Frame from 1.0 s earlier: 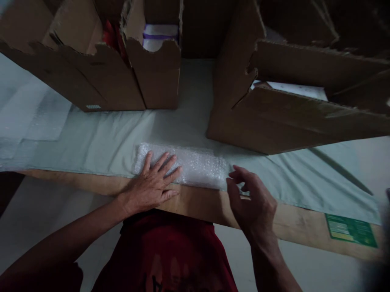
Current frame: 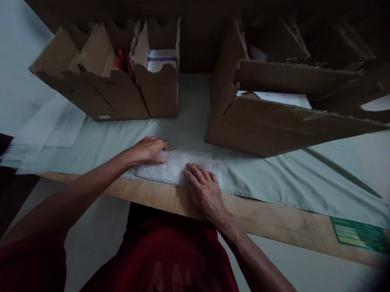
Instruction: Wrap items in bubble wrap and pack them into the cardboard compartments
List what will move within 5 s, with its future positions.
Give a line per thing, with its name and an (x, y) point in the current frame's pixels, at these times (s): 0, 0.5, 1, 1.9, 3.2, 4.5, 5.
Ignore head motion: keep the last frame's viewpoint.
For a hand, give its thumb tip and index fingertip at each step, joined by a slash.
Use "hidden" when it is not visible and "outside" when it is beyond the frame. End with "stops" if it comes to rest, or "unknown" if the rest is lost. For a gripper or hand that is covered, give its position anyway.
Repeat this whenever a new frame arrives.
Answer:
folded bubble wrap sheet: (178, 166) (176, 150) (167, 176) (176, 165) (175, 152) (171, 170) (169, 171)
left hand: (164, 160)/(163, 155) (159, 157)/(150, 157) (163, 186)/(160, 182) (157, 206)/(154, 163) (165, 162)/(165, 156) (182, 178)/(179, 167) (173, 172)/(170, 162)
right hand: (189, 181)/(183, 172) (200, 186)/(191, 179) (186, 182)/(176, 174) (189, 188)/(176, 185) (180, 174)/(175, 165) (188, 176)/(182, 179) (187, 184)/(187, 159)

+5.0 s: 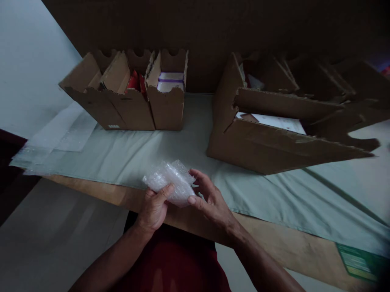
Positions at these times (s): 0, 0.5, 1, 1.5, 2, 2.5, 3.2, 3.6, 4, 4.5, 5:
folded bubble wrap sheet: (171, 182) (171, 184) (179, 189) outside (346, 125) (334, 132) (324, 139) (316, 139) (301, 144) (317, 142) (319, 155)
cardboard bin with white carton: (282, 136) (282, 136) (282, 136) (282, 136) (282, 136) (282, 136) (282, 136) (282, 136) (282, 136) (282, 136) (286, 146)
left hand: (175, 183)/(172, 173) (174, 188)/(173, 178) (172, 185)/(165, 179) (185, 186)/(185, 177) (188, 192)/(194, 191) (190, 192)/(196, 192) (189, 191)/(196, 192) (190, 191)/(196, 192) (190, 191)/(195, 192) (196, 167)/(196, 155) (224, 156)/(219, 145)
right hand: (187, 196)/(188, 171) (185, 191)/(184, 192) (187, 203)/(188, 188) outside (362, 118)/(360, 119) (339, 126)/(334, 124) (330, 133)/(333, 140) (328, 136)/(326, 146) (318, 139)/(317, 151) outside/(376, 155) (307, 174)/(297, 170)

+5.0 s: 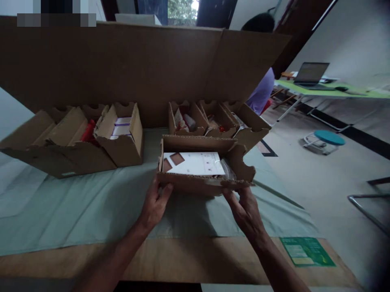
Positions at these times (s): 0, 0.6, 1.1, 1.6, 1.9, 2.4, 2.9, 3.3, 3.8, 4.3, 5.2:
folded bubble wrap sheet: (227, 170) (198, 188) (185, 172) (193, 185) (186, 206) (162, 174) hidden hidden hidden hidden hidden
cardboard bin with white carton: (202, 169) (165, 186) (152, 183) (156, 184) (163, 185) (149, 164) (153, 142) (157, 134) (145, 128) stops
cardboard bin with purple-white packs: (121, 135) (121, 135) (121, 135) (121, 135) (121, 135) (121, 135) (121, 135) (121, 135) (121, 135) (117, 134) (169, 196)
left hand: (168, 183)/(167, 173) (128, 207)/(130, 191) (132, 234)/(118, 208) (128, 217)/(127, 199) (139, 180)/(134, 163) (146, 208)/(142, 187) (147, 165)/(147, 154) (148, 153)/(148, 146) (142, 194)/(145, 181) (126, 211)/(133, 200) (129, 214)/(125, 193)
right hand: (224, 185)/(223, 182) (196, 201)/(196, 185) (190, 187)/(187, 172) (195, 209)/(196, 185) (178, 258)/(186, 231) (157, 229)/(154, 204) (158, 198)/(154, 184) (159, 199)/(154, 189) (161, 195)/(155, 190) (125, 147)/(121, 128) (218, 216)/(214, 190)

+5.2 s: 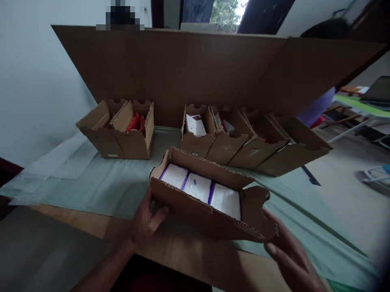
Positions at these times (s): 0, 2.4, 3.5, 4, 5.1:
cardboard bin with purple-white packs: (204, 197) (207, 166) stops
bubble wrap sheet: hidden (130, 201) (168, 219) (161, 219) (168, 226)
left hand: (165, 204)/(161, 184) (156, 216)/(159, 216) (154, 194)/(155, 193) (139, 196)/(147, 199) (150, 206)/(161, 199)
right hand: (259, 231)/(253, 203) (212, 216)/(214, 198) (201, 204)/(196, 200) (177, 242)/(174, 241) (191, 221)/(191, 212)

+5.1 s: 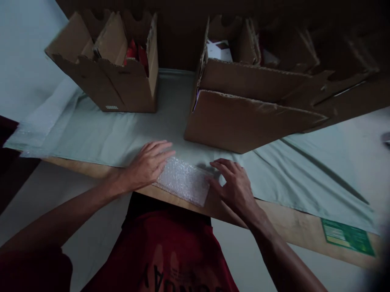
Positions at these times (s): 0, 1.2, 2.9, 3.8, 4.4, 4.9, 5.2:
cardboard bin with purple-white packs: (247, 108) (247, 108) (247, 108) (258, 108) (188, 125) (205, 128) (193, 126)
bubble wrap sheet: (184, 178) (291, 85) (244, 104) (247, 102) (187, 128) (204, 122) (192, 125)
left hand: (164, 161)/(176, 155) (223, 57)/(234, 58) (222, 103)/(231, 102) (217, 123)/(205, 109) (159, 156)/(144, 139) (161, 128)/(161, 110) (161, 133)/(155, 120)
right hand: (207, 175)/(207, 167) outside (271, 113)/(255, 107) (274, 134)/(275, 133) (227, 149)/(239, 119) (211, 184)/(233, 160) (210, 186)/(208, 169)

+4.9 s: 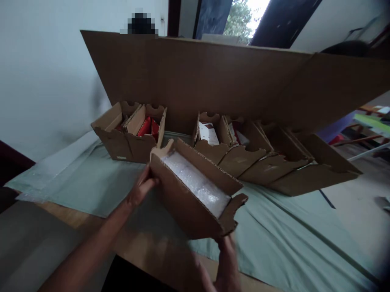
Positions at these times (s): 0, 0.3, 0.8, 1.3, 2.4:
cardboard bin with purple-white packs: (195, 190) (186, 183) (181, 164) (178, 160) (183, 137)
bubble wrap sheet: (195, 182) (185, 181) (179, 159) (179, 156) (185, 129)
left hand: (158, 183)/(160, 166) (158, 187)/(153, 173) (172, 197)/(165, 175) (161, 191)/(160, 180) (167, 159)/(166, 153)
right hand: (204, 252)/(222, 224) (203, 253)/(200, 232) (193, 202)/(192, 185) (185, 210)/(195, 188) (180, 190)/(176, 175)

